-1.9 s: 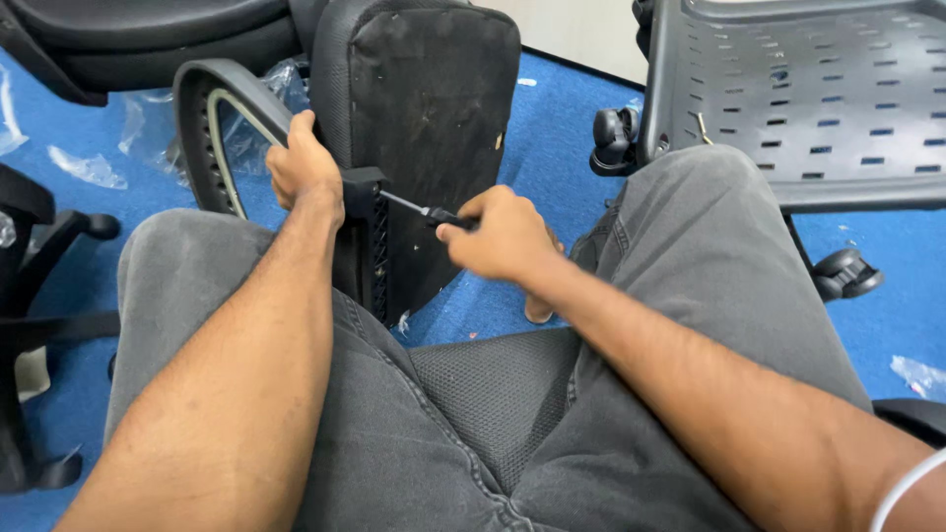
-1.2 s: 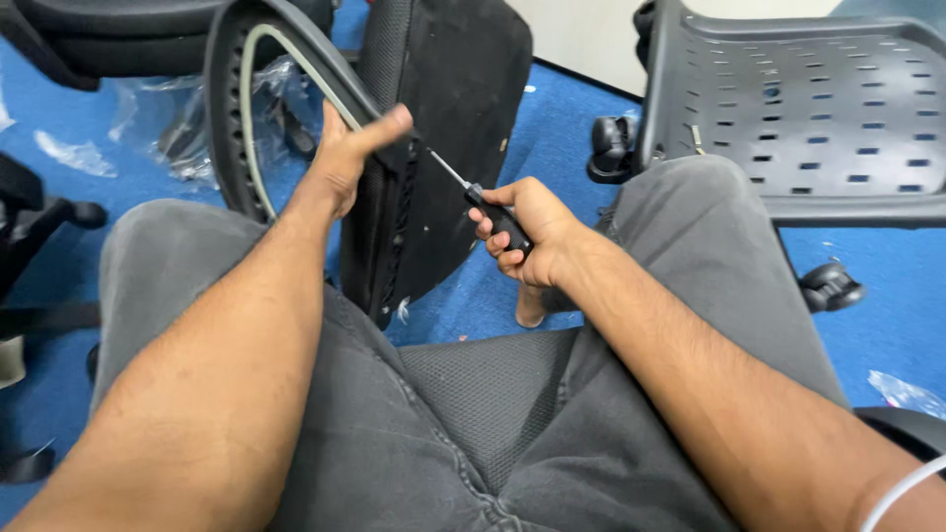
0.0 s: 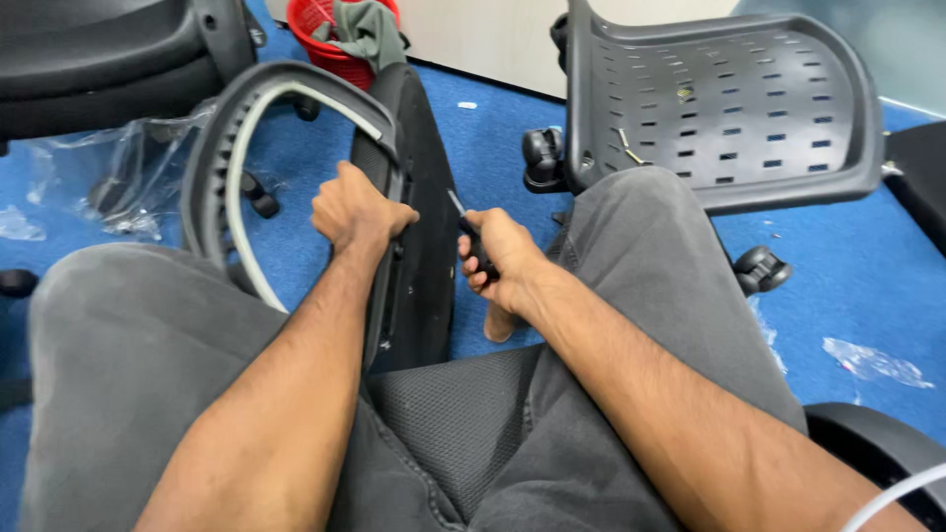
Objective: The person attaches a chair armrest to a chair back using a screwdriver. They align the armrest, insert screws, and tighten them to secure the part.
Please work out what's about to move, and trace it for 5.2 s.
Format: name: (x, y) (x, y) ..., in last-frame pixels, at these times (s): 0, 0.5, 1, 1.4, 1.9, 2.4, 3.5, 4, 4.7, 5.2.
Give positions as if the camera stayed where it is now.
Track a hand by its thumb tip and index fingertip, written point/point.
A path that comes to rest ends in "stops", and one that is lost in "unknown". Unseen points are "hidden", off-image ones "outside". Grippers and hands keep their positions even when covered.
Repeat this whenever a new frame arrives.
black-handled screwdriver: (469, 229) (511, 257) (533, 318) (554, 291) (563, 235) (563, 237) (560, 162) (522, 201) (428, 120) (373, 160)
black chair cushion with attached armrest: (406, 214) (425, 221) (420, 189) (415, 161) (401, 165) (410, 215) (407, 231) (391, 227) (432, 149) (394, 168)
left hand: (414, 215)/(350, 184) (418, 234)/(342, 190) (417, 84)/(397, 100) (331, 47)/(326, 65) (243, 115)/(258, 130) (304, 230)/(313, 254) (441, 272)/(434, 249) (404, 291)/(372, 252) (442, 288)/(409, 272) (419, 314)/(383, 308)
right hand: (469, 214)/(468, 234) (495, 251)/(492, 257) (508, 250)/(512, 276) (537, 240)/(526, 276) (545, 211)/(542, 219) (547, 206)/(549, 216) (535, 185)/(556, 200) (474, 146)/(491, 180) (392, 150)/(449, 169) (352, 194)/(413, 181)

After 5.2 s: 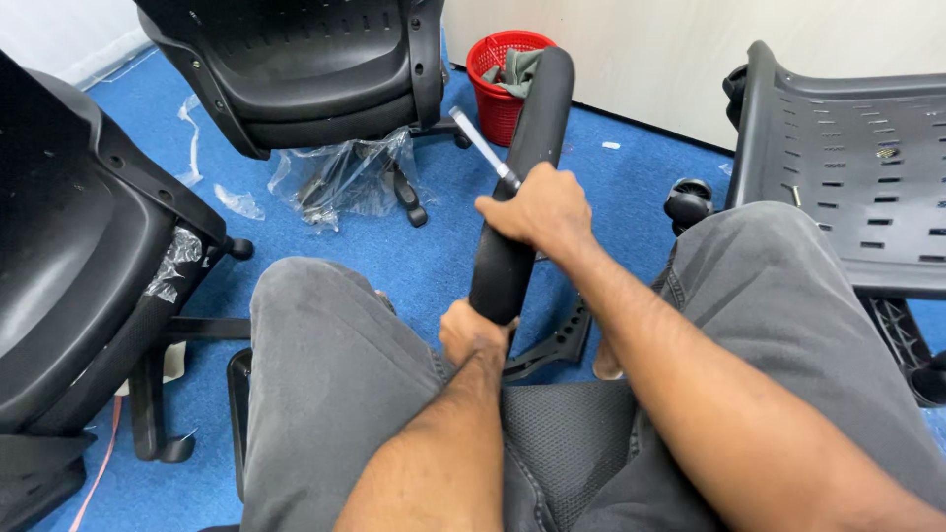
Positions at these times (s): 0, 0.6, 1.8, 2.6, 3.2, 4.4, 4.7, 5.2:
black-handled screwdriver: (504, 176) (484, 271) (456, 322) (411, 300) (536, 287) (596, 333) (601, 296) (648, 294)
black chair cushion with attached armrest: (525, 185) (487, 224) (481, 251) (481, 251) (481, 251) (481, 251) (481, 251) (492, 269)
black loop armrest with grey trim: (239, 406) (239, 406) (239, 406) (189, 329) (279, 302) (515, 273) (497, 258) (556, 224)
left hand: (520, 325)/(485, 315) (496, 342)/(462, 322) (272, 372)/(264, 386) (253, 376)/(237, 381) (268, 241)/(250, 219) (411, 181)/(392, 186) (347, 203)/(364, 241) (451, 209)/(406, 210)
right hand: (482, 206)/(536, 199) (458, 290)/(505, 291) (432, 320)/(453, 334) (391, 290)/(404, 308) (516, 272)/(531, 303) (561, 288)/(565, 311) (565, 292)/(572, 316) (615, 275)/(617, 300)

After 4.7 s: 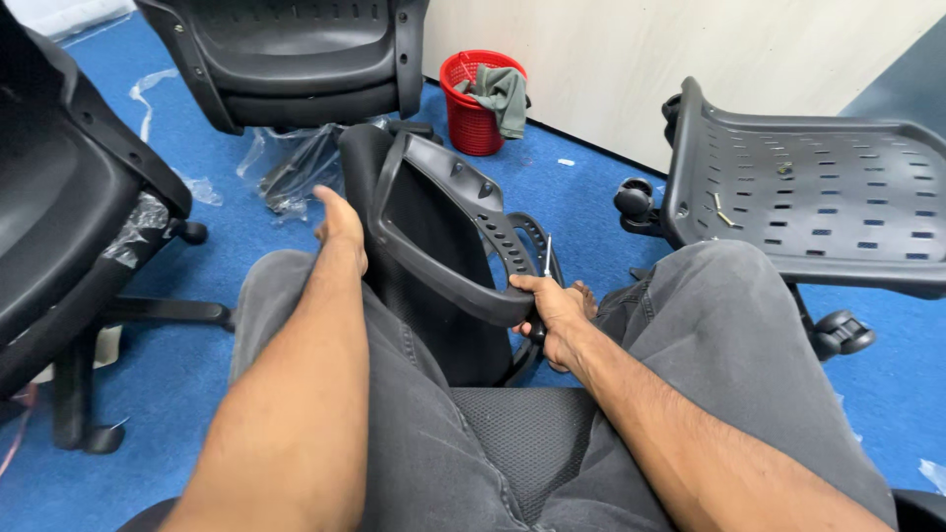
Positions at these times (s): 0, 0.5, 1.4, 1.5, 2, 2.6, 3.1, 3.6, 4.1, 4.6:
black-handled screwdriver: (545, 281) (585, 280) (562, 343) (564, 345) (606, 315) (595, 278) (609, 280) (593, 308) (596, 303) (590, 293)
black chair cushion with attached armrest: (426, 266) (447, 249) (481, 222) (477, 227) (453, 282) (500, 265) (490, 213) (478, 231) (491, 256) (466, 259)
black loop armrest with grey trim: (451, 225) (497, 209) (530, 269) (532, 271) (580, 233) (567, 190) (537, 230) (541, 243) (534, 245) (512, 255)
left hand: (320, 185)/(333, 226) (418, 200)/(376, 200) (440, 274)/(513, 229) (433, 283)/(489, 242) (508, 341)/(503, 301) (542, 227)/(500, 206) (487, 213)/(435, 171) (486, 213)/(446, 197) (489, 226)/(455, 227) (459, 247)/(418, 256)
right hand: (514, 275)/(520, 298) (558, 262)/(559, 285) (586, 284)/(577, 294) (593, 274)/(584, 281) (624, 273)/(607, 287) (610, 233)/(593, 245) (599, 254)/(591, 272) (593, 275)/(585, 287) (592, 274)/(583, 289) (579, 273)/(572, 293)

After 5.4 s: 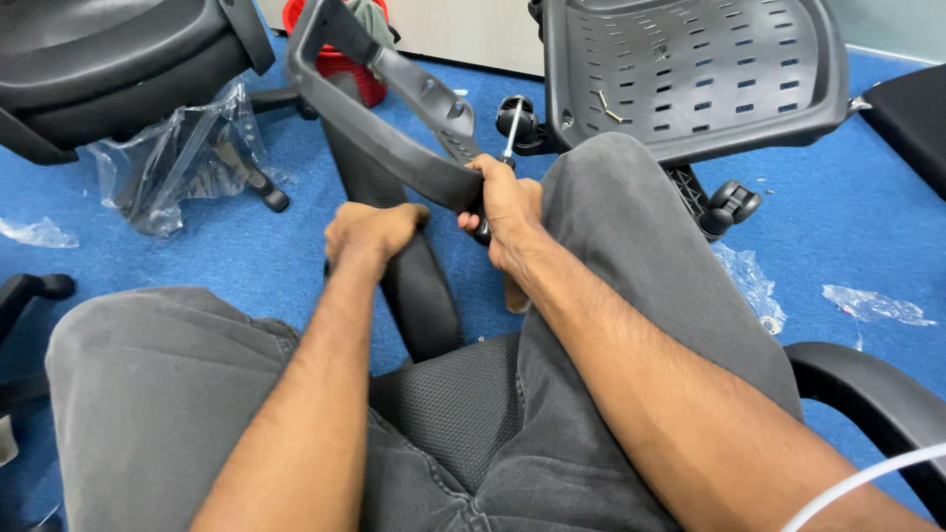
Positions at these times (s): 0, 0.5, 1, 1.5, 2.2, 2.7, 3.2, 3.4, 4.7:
black-handled screwdriver: (506, 163) (509, 150) (491, 162) (530, 184) (457, 183) (426, 200) (426, 230) (425, 229) (390, 242)
black chair cushion with attached armrest: (387, 222) (431, 238) (434, 244) (446, 233) (412, 240) (400, 262) (387, 260) (385, 265) (365, 265)
black loop armrest with grey trim: (387, 106) (388, 107) (367, 119) (327, 96) (362, 176) (336, 172) (270, 170) (278, 155) (235, 195)
left hand: (424, 212)/(377, 227) (470, 213)/(404, 236) (259, 65)/(293, 109) (334, 45)/(309, 62) (393, 180)/(372, 204) (398, 220)/(347, 213) (403, 216)/(354, 187) (402, 207)/(357, 179) (362, 225)/(292, 208)
right hand: (476, 161)/(470, 187) (477, 157)/(475, 184) (459, 173)/(461, 194) (479, 169)/(491, 192) (481, 137)/(428, 202) (421, 162)/(406, 212) (397, 183)/(397, 229) (401, 188)/(395, 227) (361, 215)/(365, 247)

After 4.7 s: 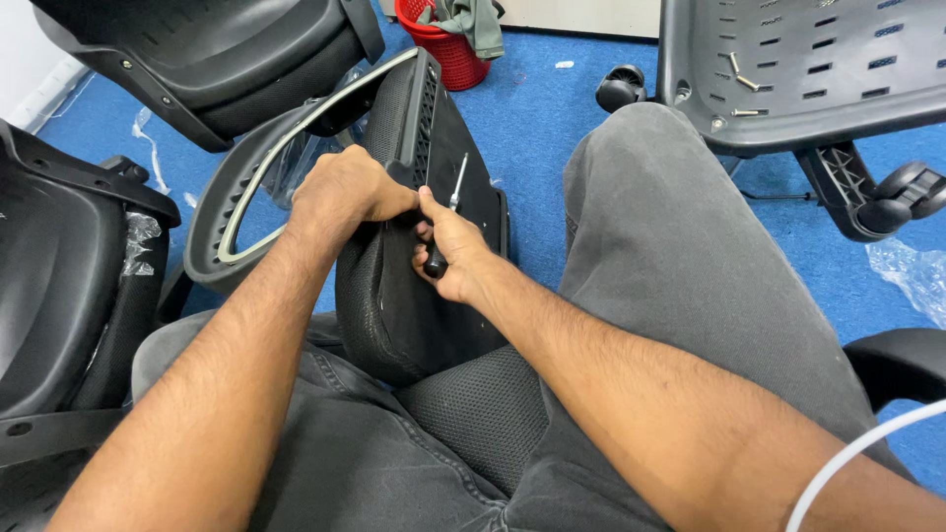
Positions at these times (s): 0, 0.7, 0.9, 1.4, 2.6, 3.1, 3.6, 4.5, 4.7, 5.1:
black-handled screwdriver: (449, 214) (425, 223) (433, 230) (453, 223) (580, 301) (586, 296) (572, 283) (527, 178) (535, 178) (524, 175)
black chair cushion with attached armrest: (421, 236) (408, 230) (413, 227) (409, 233) (367, 176) (367, 182) (368, 187) (460, 203) (467, 208) (464, 196)
black loop armrest with grey trim: (310, 170) (284, 168) (292, 173) (298, 170) (298, 207) (304, 204) (310, 200) (386, 138) (408, 129) (400, 115)
left hand: (418, 198)/(360, 181) (404, 180)/(353, 169) (402, 181)/(357, 170) (410, 179)/(372, 165) (470, 135)/(441, 125) unknown
right hand: (421, 188)/(426, 219) (392, 191)/(405, 233) (400, 190)/(410, 232) (424, 202)/(438, 239) (570, 312)/(585, 311) (558, 289)/(569, 287) (548, 285)/(556, 282) (497, 171)/(495, 181) (500, 171)/(497, 182) (493, 164)/(492, 174)

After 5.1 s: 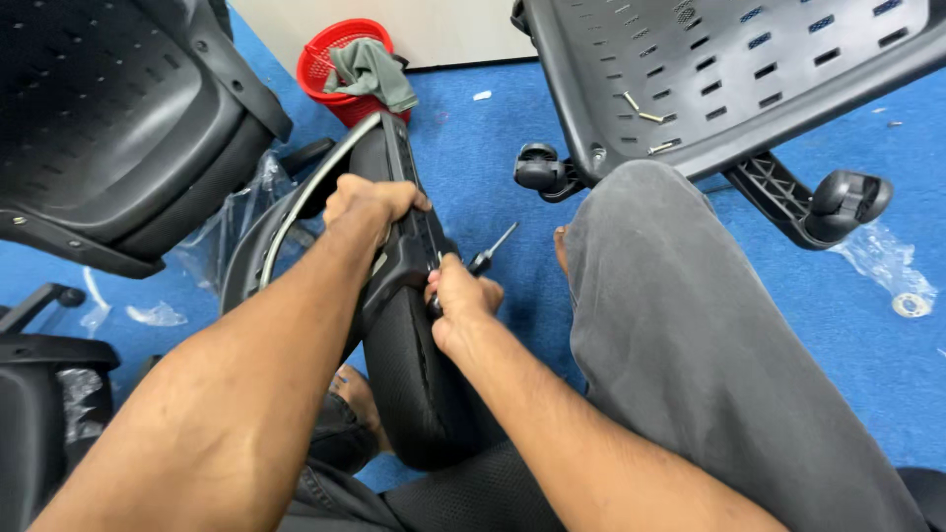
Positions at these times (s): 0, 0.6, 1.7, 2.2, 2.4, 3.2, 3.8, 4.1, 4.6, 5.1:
black-handled screwdriver: (480, 262) (464, 324) (420, 326) (383, 353) (375, 355) (397, 368) (394, 337) (418, 293) (403, 299) (428, 325)
black chair cushion with attached armrest: (418, 303) (392, 278) (381, 300) (367, 314) (362, 315) (361, 317) (381, 299) (385, 299) (381, 304) (426, 291)
black loop armrest with grey trim: (325, 229) (282, 279) (224, 333) (230, 335) (221, 340) (237, 346) (256, 310) (278, 300) (259, 300) (307, 257)
small metal screw: (439, 257) (420, 318) (370, 352) (342, 393) (341, 400) (355, 414) hidden hidden hidden (391, 342)
left hand: (430, 201)/(375, 210) (379, 254)/(285, 254) (334, 324)/(233, 298) (317, 299)/(234, 301) (319, 306)/(235, 314) (319, 337)/(269, 327) (365, 419)/(271, 365) (406, 372)/(320, 356) (387, 380)/(326, 362) (376, 393)/(326, 328)
right hand: (443, 257)/(445, 268) (423, 321)/(429, 334) (378, 356)/(381, 353) (357, 394)/(354, 393) (352, 399)/(351, 398) (348, 408)/(369, 386) (355, 363)/(371, 365) (393, 296)/(397, 307) (382, 307)/(384, 312) (391, 327)/(404, 326)

